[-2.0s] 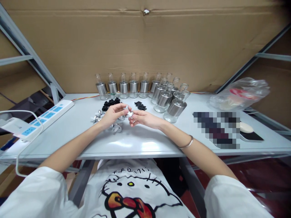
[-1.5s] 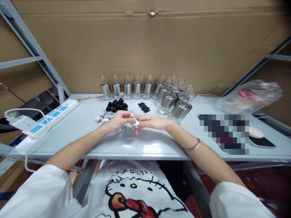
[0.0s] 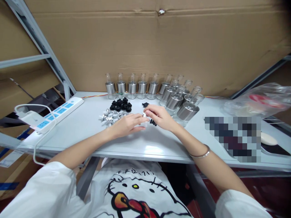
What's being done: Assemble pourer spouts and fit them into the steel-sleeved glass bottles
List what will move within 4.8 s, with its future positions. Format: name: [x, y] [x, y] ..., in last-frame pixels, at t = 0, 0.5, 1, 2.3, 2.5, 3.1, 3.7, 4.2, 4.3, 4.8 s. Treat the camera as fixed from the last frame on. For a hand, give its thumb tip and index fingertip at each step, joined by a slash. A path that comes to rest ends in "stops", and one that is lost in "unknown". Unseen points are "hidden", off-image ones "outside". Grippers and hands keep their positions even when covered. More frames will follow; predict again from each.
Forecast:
silver pourer spout: [145, 117] [143, 122] [145, 124] [145, 124] [145, 124] [145, 125] [145, 126] [144, 125] [144, 125] [145, 127]
left hand: [144, 128]/[147, 122] [148, 136]/[147, 126] [147, 138]/[146, 130] [147, 137]/[146, 129] [147, 137]/[145, 129] [147, 138]/[147, 130] [147, 138]/[147, 131] [146, 136]/[145, 130] [146, 136]/[145, 130] [148, 138]/[146, 132]
right hand: [144, 112]/[145, 117] [142, 115]/[142, 121] [152, 118]/[151, 119] [152, 122]/[149, 123] [149, 120]/[148, 120] [148, 122]/[149, 118] [145, 124]/[150, 122] [143, 118]/[152, 124] [142, 117]/[152, 125] [145, 115]/[155, 126]

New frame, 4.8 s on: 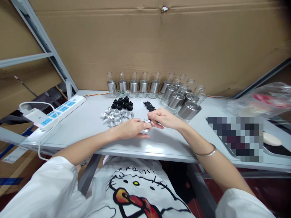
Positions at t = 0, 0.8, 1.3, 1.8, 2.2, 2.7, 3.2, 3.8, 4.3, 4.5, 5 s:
silver pourer spout: [146, 125] [145, 124] [144, 126] [144, 123] [145, 119] [145, 119] [150, 115] [145, 114] [144, 114] [144, 114] [143, 112]
left hand: [149, 137]/[147, 130] [147, 137]/[146, 129] [146, 134]/[148, 128] [143, 130]/[143, 125] [128, 102]/[130, 104] [130, 100]/[130, 102] [131, 114]/[133, 114] [132, 117]/[134, 117] [132, 114]/[133, 112] [133, 116]/[134, 112] [137, 117]/[135, 110]
right hand: [147, 114]/[156, 125] [145, 117]/[155, 126] [144, 118]/[150, 124] [142, 116]/[151, 125] [144, 111]/[153, 122] [144, 111]/[153, 123] [152, 105]/[155, 119] [147, 111]/[151, 121] [146, 114]/[146, 121] [145, 115]/[146, 120] [145, 115]/[143, 113]

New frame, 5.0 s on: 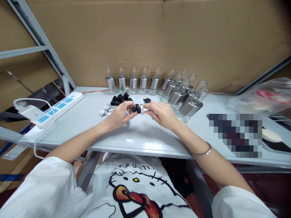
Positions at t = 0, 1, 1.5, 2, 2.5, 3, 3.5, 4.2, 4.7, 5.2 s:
silver pourer spout: [143, 109] [143, 110] [143, 110] [142, 112] [143, 115] [141, 112] [140, 113] [142, 115] [139, 114] [142, 116]
black ribbed stopper: [137, 108] [139, 110] [138, 109] [137, 112] [139, 115] [136, 112] [136, 113] [138, 115] [135, 114] [138, 116]
left hand: [137, 114]/[135, 107] [135, 113]/[139, 110] [137, 113]/[138, 108] [136, 115]/[138, 111] [137, 118]/[141, 115] [137, 115]/[138, 110] [138, 115]/[137, 113] [139, 118]/[140, 116] [138, 117]/[137, 115] [139, 118]/[140, 117]
right hand: [145, 112]/[142, 109] [145, 113]/[143, 112] [146, 113]/[145, 110] [143, 114]/[142, 115] [143, 114]/[145, 122] [141, 114]/[143, 119] [141, 116]/[143, 119] [141, 114]/[145, 122] [140, 117]/[145, 120] [142, 115]/[144, 122]

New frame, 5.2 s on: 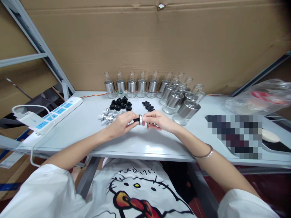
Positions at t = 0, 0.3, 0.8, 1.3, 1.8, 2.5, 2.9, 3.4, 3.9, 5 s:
silver pourer spout: [141, 119] [140, 115] [142, 118] [142, 119] [140, 121] [140, 125] [139, 127] [139, 128] [141, 118] [139, 114]
left hand: [138, 122]/[139, 121] [136, 118]/[137, 115] [136, 117]/[138, 115] [140, 120]/[138, 114] [139, 123]/[136, 116] [137, 126]/[137, 120] [136, 127]/[136, 121] [136, 127]/[136, 122] [135, 126]/[141, 118] [139, 127]/[142, 115]
right hand: [141, 118]/[144, 126] [141, 115]/[140, 114] [142, 118]/[136, 114] [142, 121]/[137, 115] [142, 123]/[139, 117] [142, 126]/[142, 119] [142, 127]/[141, 121] [142, 128]/[140, 122] [138, 129]/[144, 121] [141, 124]/[137, 118]

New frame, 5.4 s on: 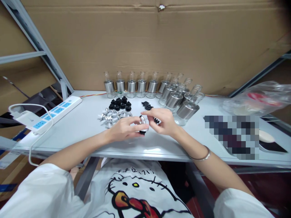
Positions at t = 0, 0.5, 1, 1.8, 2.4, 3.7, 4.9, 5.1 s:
silver pourer spout: [143, 121] [146, 125] [145, 124] [145, 123] [142, 119] [141, 116] stops
black ribbed stopper: [142, 132] [144, 135] [144, 134] [144, 133] [142, 129] [140, 124] stops
left hand: [143, 135]/[148, 127] [144, 137]/[150, 131] [145, 137]/[150, 129] [145, 136]/[149, 129] [143, 132]/[148, 125] [142, 127]/[145, 120] stops
right hand: [150, 118]/[141, 116] [154, 105]/[152, 106] [154, 106]/[152, 109] [154, 106]/[153, 107] [148, 113]/[148, 115] [149, 117]/[145, 118] [140, 130]/[142, 112] [140, 126]/[139, 107]

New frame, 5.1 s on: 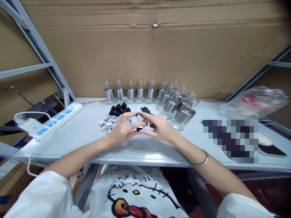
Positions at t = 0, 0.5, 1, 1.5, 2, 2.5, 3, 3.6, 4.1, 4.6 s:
silver pourer spout: [140, 121] [139, 122] [139, 123] [141, 122] [142, 123] [141, 124] [141, 127] [145, 137] [146, 139] [146, 136]
black ribbed stopper: [139, 129] [139, 131] [139, 131] [140, 130] [140, 131] [140, 132] [139, 132] [141, 141] stops
black spout flip lid: [140, 115] [139, 117] [138, 117] [141, 115] [144, 119] [145, 121] [144, 121] [151, 131] [152, 137] [150, 129]
left hand: [139, 131]/[143, 124] [140, 133]/[145, 125] [139, 133]/[145, 125] [142, 134]/[141, 113] [142, 135]/[141, 127] [141, 137]/[141, 130] [142, 138]/[142, 127] [145, 149]/[147, 138] [144, 150]/[147, 139] [144, 148]/[145, 137]
right hand: [139, 132]/[138, 114] [141, 131]/[137, 114] [141, 130]/[136, 116] [142, 129]/[139, 112] [142, 131]/[147, 125] [143, 131]/[149, 133] [141, 132]/[148, 133] [150, 122]/[152, 134] [147, 126]/[151, 135] [154, 117]/[148, 134]

